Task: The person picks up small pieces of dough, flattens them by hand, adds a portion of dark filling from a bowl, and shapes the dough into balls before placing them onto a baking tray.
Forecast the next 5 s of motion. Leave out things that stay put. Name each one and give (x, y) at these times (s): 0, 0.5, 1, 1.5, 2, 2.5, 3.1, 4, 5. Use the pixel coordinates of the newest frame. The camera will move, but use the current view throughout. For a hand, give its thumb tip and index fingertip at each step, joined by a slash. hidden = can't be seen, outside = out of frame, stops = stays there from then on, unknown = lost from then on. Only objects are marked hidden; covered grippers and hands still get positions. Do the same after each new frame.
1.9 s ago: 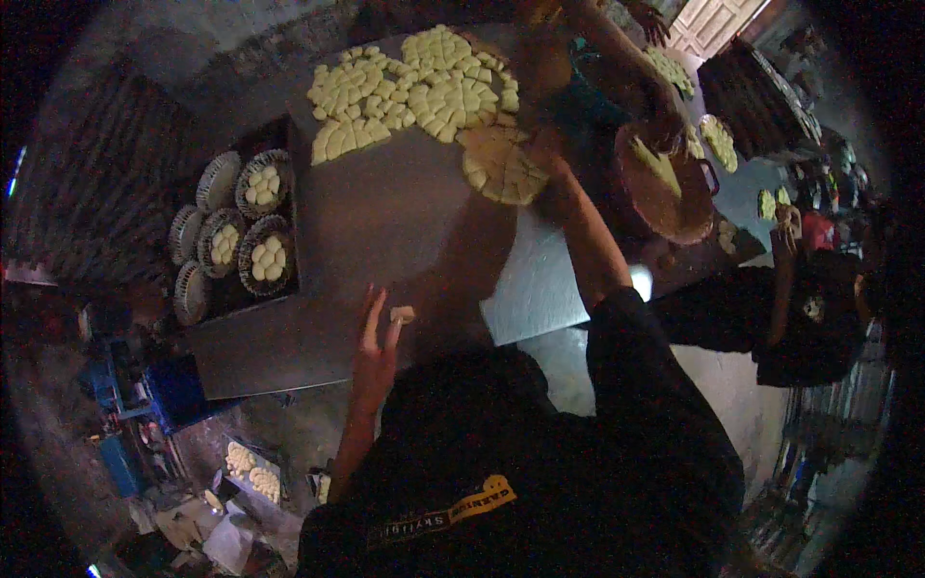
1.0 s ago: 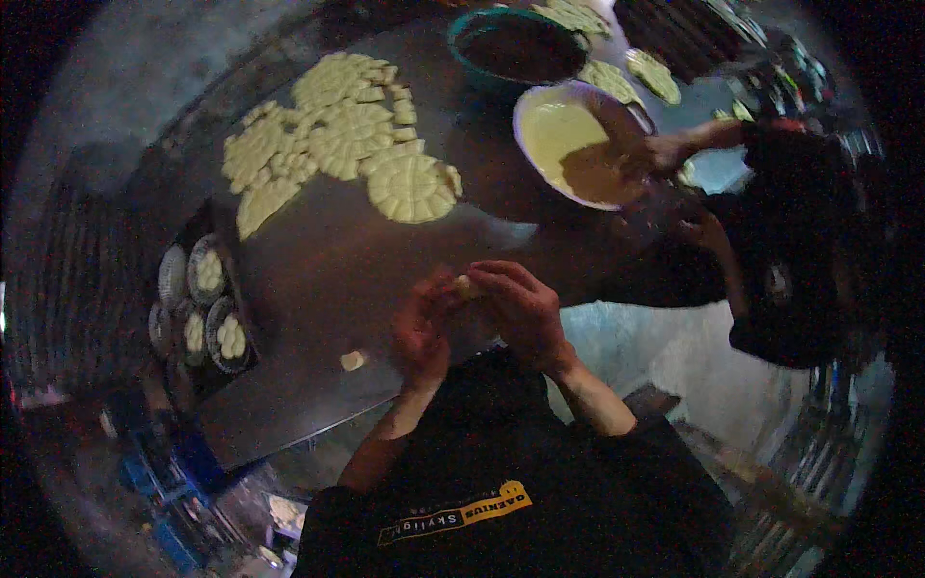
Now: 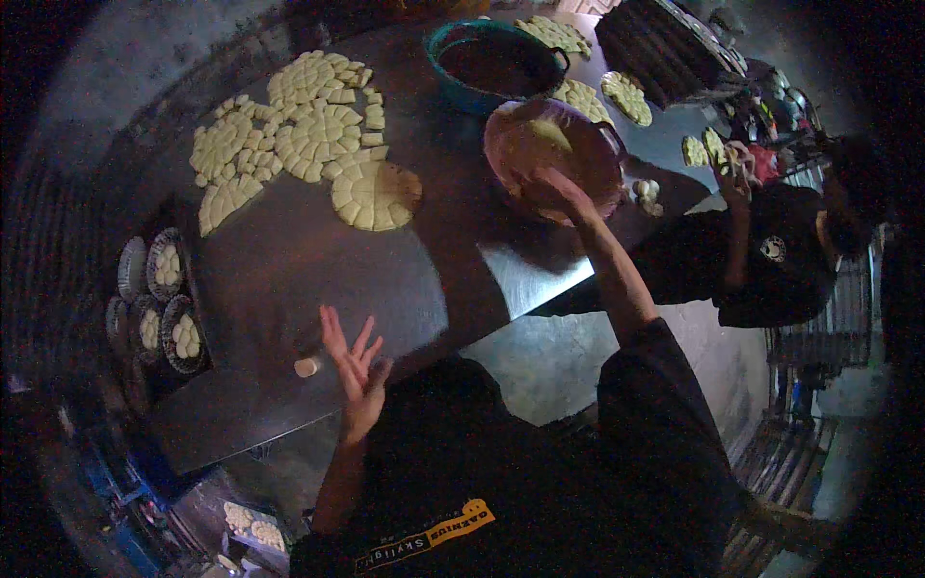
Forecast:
small pale dough piece: (541, 192) (509, 195) (305, 346) (294, 400) (323, 375) (354, 373) (292, 357) stops
small pale dough piece: hidden hidden hidden hidden hidden hidden hidden (412, 183) (452, 288)
left hand: (379, 362)/(317, 313) (367, 351)/(368, 324) (312, 368)/(307, 350) (284, 392)/(286, 377) (314, 367)/(319, 358) (369, 389)/(350, 361) (296, 381)/(270, 361) (319, 388)/(281, 341) (478, 317)/(458, 270)
right hand: (515, 180)/(509, 165) (496, 182)/(502, 196) (324, 352)/(297, 330) (320, 411)/(300, 404) (340, 374)/(321, 357) (365, 383)/(350, 372) (297, 362)/(287, 350) (414, 170)/(426, 166) (462, 307)/(458, 278)

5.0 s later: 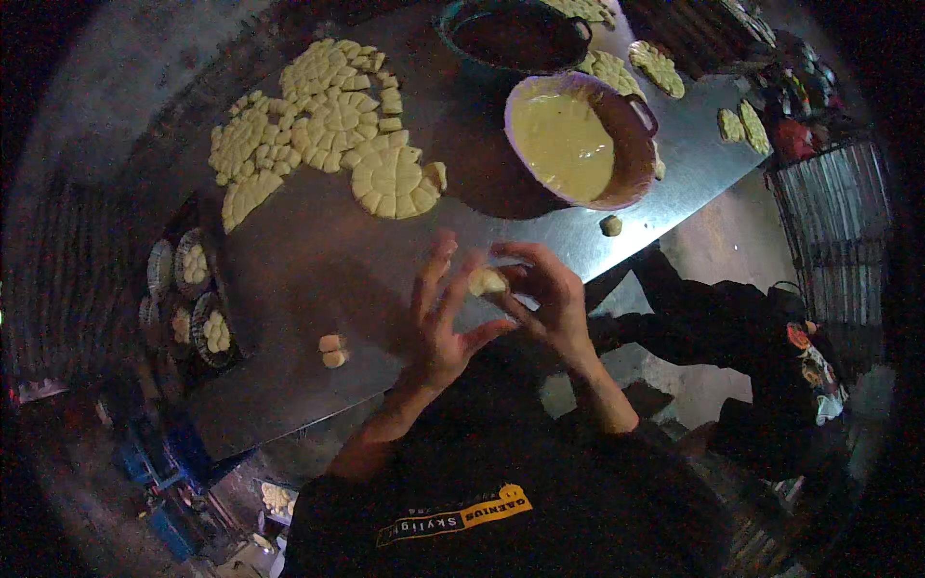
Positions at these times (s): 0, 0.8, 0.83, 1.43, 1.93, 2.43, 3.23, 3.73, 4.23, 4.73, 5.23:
small pale dough piece: (486, 282) (584, 177) (581, 179) (480, 216) (336, 324) (374, 363) (389, 365) (333, 377) (342, 352) hidden hidden
small pale dough piece: hidden hidden hidden hidden hidden hidden hidden hidden hidden (468, 179) (491, 214)
left hand: (510, 316)/(490, 265) (474, 321)/(393, 258) (468, 322)/(390, 262) (382, 333)/(399, 315) (337, 335)/(335, 324) (372, 363)/(372, 346) (407, 371)/(397, 345) (310, 373)/(307, 355) (324, 361)/(310, 347) (416, 257)/(409, 235) (445, 220)/(440, 202)
right hand: (495, 302)/(492, 271) (560, 163)/(559, 155) (561, 167)/(559, 158) (479, 193)/(478, 214) (359, 332)/(331, 313) (395, 363)/(394, 351) (402, 369)/(392, 359) (346, 373)/(329, 370) (332, 340)/(315, 337) (458, 168)/(469, 158) (483, 229)/(487, 188)

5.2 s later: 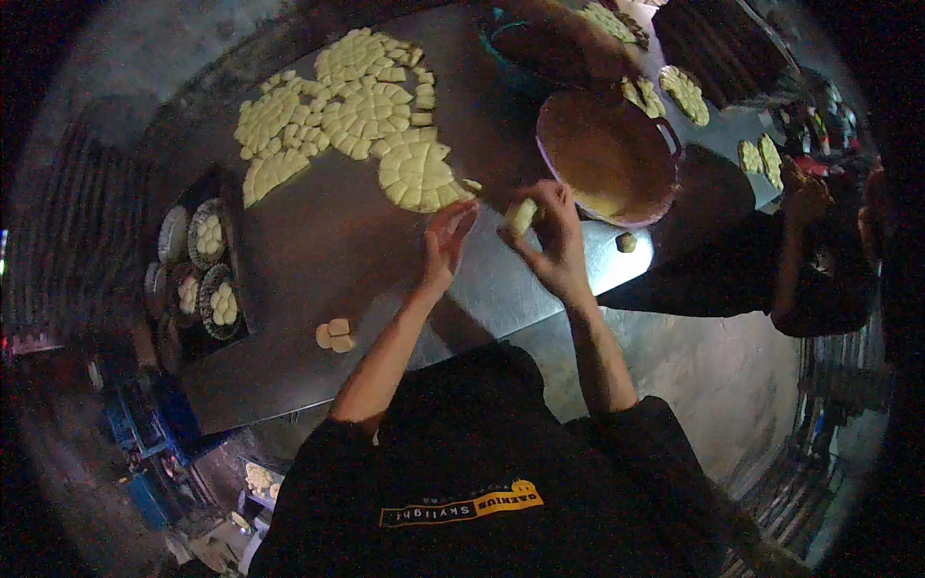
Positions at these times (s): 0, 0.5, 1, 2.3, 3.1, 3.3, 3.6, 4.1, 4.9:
small pale dough piece: (520, 217) (469, 319) (455, 283) (601, 198) (401, 308) (377, 295) (360, 328) (391, 331) (364, 369)
left hand: (472, 218)/(468, 201) (501, 336)/(497, 302) (445, 331)/(426, 276) (404, 306)/(412, 285) (372, 312)/(389, 303) (374, 322)/(381, 306) (353, 328)/(360, 314) (386, 329)/(386, 321) (366, 362)/(367, 347)
right hand: (511, 231)/(520, 192) (471, 327)/(475, 291) (472, 293)/(466, 284) (591, 174)/(599, 188) (412, 287)/(408, 292) (391, 306)/(370, 284) (377, 348)/(348, 330) (405, 329)/(400, 312) (382, 373)/(360, 365)

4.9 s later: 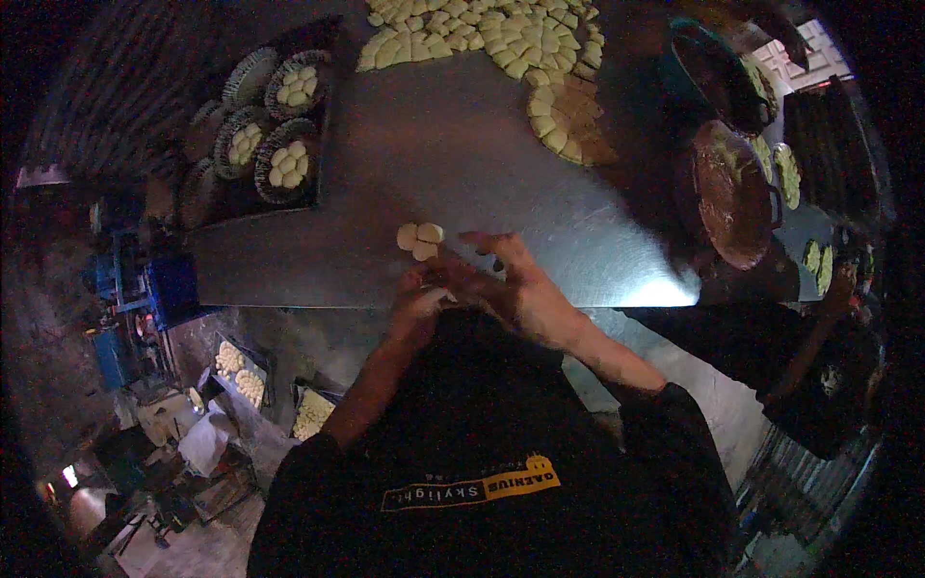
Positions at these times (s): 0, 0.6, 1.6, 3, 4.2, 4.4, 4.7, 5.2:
small pale dough piece: (452, 289) (419, 226) hidden hidden hidden hidden hidden hidden
small pale dough piece: hidden hidden (615, 216) (703, 207) (540, 214) (529, 253) (515, 269) (438, 272)
left hand: (453, 282)/(455, 266) (413, 238)/(398, 213) (536, 255)/(533, 231) (547, 298)/(508, 198) (534, 234)/(532, 219) (512, 238)/(512, 229) (497, 257)/(506, 243) (433, 259)/(441, 254)
right hand: (479, 300)/(460, 284) (431, 229)/(421, 206) (619, 224)/(621, 200) (726, 202)/(717, 187) (558, 236)/(547, 199) (555, 278)/(534, 235) (540, 298)/(533, 279) (465, 279)/(455, 250)

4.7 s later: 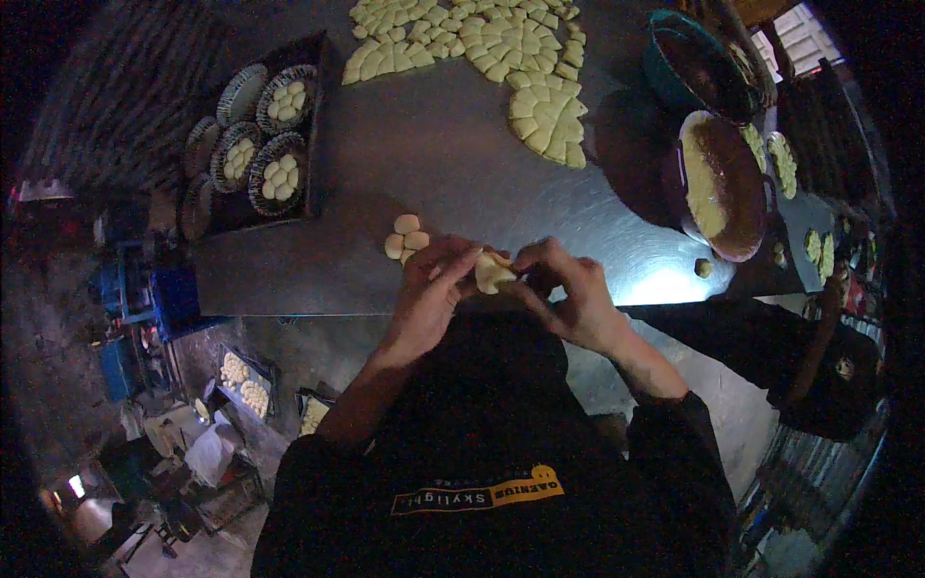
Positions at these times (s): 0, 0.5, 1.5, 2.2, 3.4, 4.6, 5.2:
small pale dough piece: (493, 272) (419, 277) (415, 257) hidden hidden hidden hidden
small pale dough piece: hidden hidden hidden (553, 158) (617, 325) (704, 209) (467, 223)
left hand: (474, 260)/(483, 246) (414, 265)/(423, 260) (403, 242)/(412, 223) (399, 232)/(393, 209) (632, 362)/(644, 321) (493, 278)/(504, 244) (465, 243)/(467, 225)
right hand: (520, 300)/(512, 281) (444, 283)/(433, 255) (427, 269)/(424, 247) (545, 174)/(548, 155) (607, 331)/(605, 315) (711, 190)/(695, 199) (489, 237)/(477, 201)

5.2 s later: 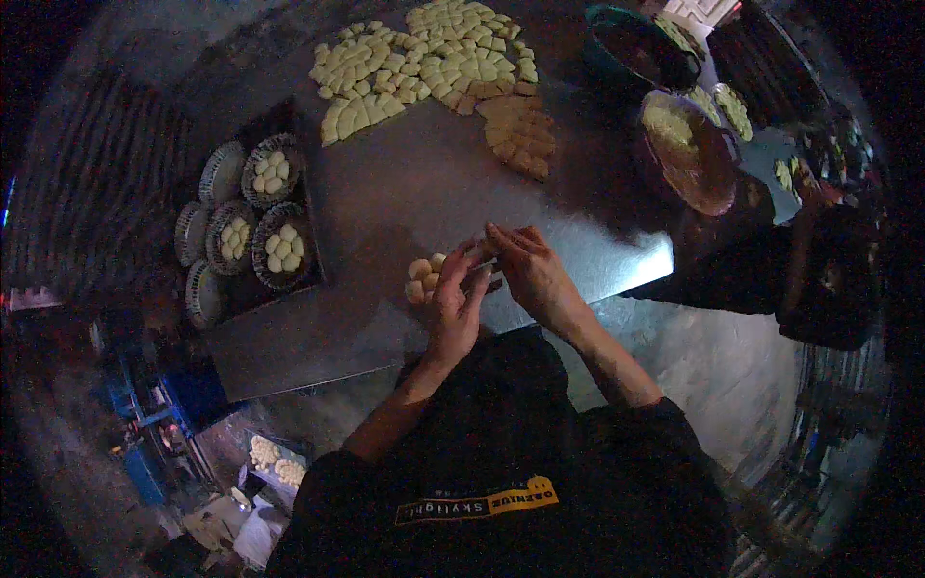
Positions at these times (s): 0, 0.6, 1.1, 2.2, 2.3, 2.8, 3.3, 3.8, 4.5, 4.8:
cluster of filled dough balls: (426, 279) (426, 279) (426, 279) (433, 280) (435, 279) (435, 274) (254, 289) (199, 298) (206, 294) (206, 294)
small pale dough piece: (484, 251) (536, 280) (545, 277) (466, 280) (456, 281) hidden hidden hidden hidden hidden
small pale dough piece: hidden hidden hidden hidden hidden hidden hidden hidden (526, 160) (528, 221)
left hand: (487, 269)/(484, 253) (537, 289)/(535, 259) (530, 271)/(535, 265) (430, 250)/(433, 236) (441, 247)/(447, 240) (383, 255)/(383, 236) (302, 369)/(309, 356) (286, 395)/(293, 375) (374, 271)/(386, 256) (462, 270)/(468, 257)
right hand: (507, 259)/(489, 229) (558, 286)/(552, 268) (561, 283)/(551, 260) (471, 287)/(471, 276) (453, 284)/(461, 272) (432, 295)/(425, 257) (250, 255)/(253, 269) (188, 282)/(196, 272) (538, 169)/(543, 153) (532, 229)/(531, 218)

